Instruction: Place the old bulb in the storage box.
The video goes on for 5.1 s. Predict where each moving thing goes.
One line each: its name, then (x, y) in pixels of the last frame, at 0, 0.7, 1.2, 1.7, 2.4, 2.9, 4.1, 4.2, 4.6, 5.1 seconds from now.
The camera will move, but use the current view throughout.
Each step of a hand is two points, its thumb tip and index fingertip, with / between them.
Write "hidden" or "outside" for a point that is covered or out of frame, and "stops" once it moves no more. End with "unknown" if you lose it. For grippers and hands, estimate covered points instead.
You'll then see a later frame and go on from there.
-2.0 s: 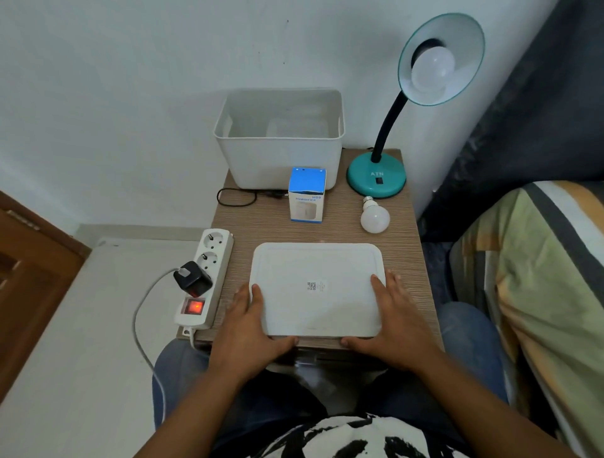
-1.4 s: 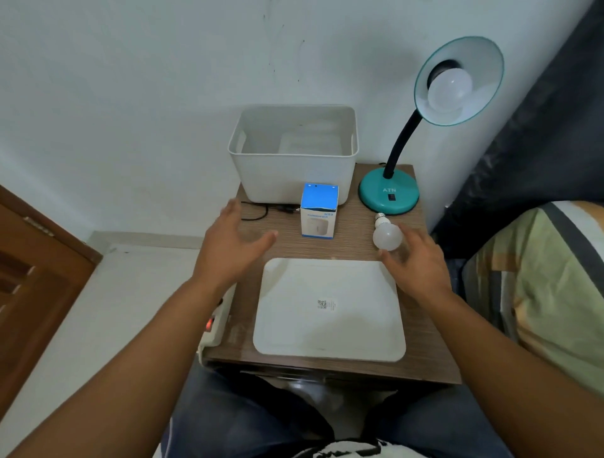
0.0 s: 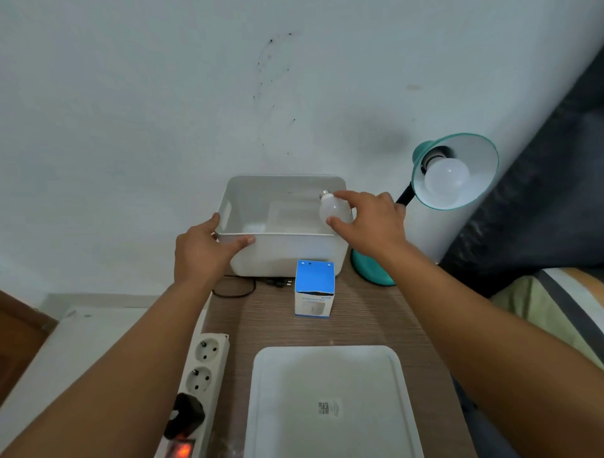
white storage box lid: (330, 409) (330, 409) (330, 409) (330, 409) (330, 412) (329, 372) (287, 201) stops
left hand: (254, 236)/(217, 213) (254, 237)/(216, 212) (260, 305)/(231, 261) outside/(265, 380) outside/(256, 395) outside/(244, 361) (262, 237)/(228, 189) (262, 236)/(229, 189) (260, 236)/(228, 193) (251, 246)/(210, 203)
right hand: (331, 215)/(337, 192) (323, 222)/(326, 197) (359, 290)/(369, 251) (368, 444)/(381, 372) outside/(396, 390) (375, 454)/(402, 350) (311, 239)/(341, 192) (311, 238)/(340, 193) (308, 236)/(338, 194) (327, 233)/(344, 202)

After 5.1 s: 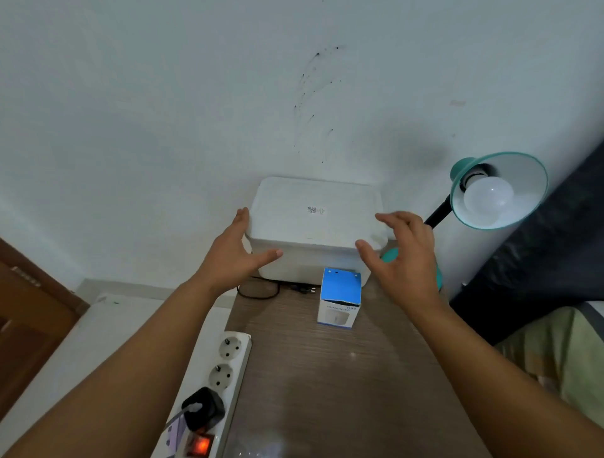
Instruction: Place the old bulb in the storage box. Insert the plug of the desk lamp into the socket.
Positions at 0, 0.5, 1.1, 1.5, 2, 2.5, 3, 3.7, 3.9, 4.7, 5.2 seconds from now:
black lamp plug with cord: (302, 288) (302, 288) (302, 288) (302, 287) (296, 288) (282, 314) (276, 322) (236, 337) (234, 343) (230, 349) (229, 346)
left hand: (281, 250)/(245, 205) (248, 353)/(229, 302) (238, 385)/(233, 317) (238, 384)/(233, 317) (239, 383)/(234, 316) (238, 384)/(235, 317) (239, 385)/(235, 317) (237, 388)/(237, 332) (237, 386)/(236, 333) (238, 387)/(237, 328) (232, 378)/(227, 325)
right hand: (358, 243)/(378, 213) (270, 326)/(281, 293) (283, 309)/(302, 279) (282, 312)/(299, 291) (285, 312)/(300, 297) (282, 321)/(285, 318) (271, 329)/(276, 318) (237, 341)/(232, 333) (237, 344)/(230, 339) (227, 348)/(227, 338) (230, 346)/(226, 329)

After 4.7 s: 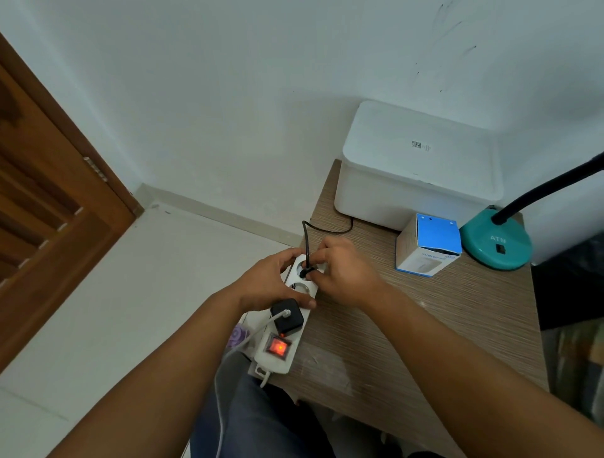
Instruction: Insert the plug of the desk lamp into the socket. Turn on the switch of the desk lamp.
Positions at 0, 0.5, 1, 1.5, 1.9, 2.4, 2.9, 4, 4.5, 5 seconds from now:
left hand: (316, 307)/(312, 255) (311, 298)/(304, 249) (344, 281)/(330, 228) (485, 341)/(463, 287) (488, 313)/(482, 267) (489, 294)/(470, 248) (489, 295)/(476, 248) (491, 294)/(472, 251) stops
right hand: (306, 270)/(303, 261) (311, 269)/(305, 252) (376, 294)/(373, 259) (500, 339)/(504, 309) (516, 311)/(523, 287) (499, 282)/(516, 252) (497, 278)/(513, 247) stops

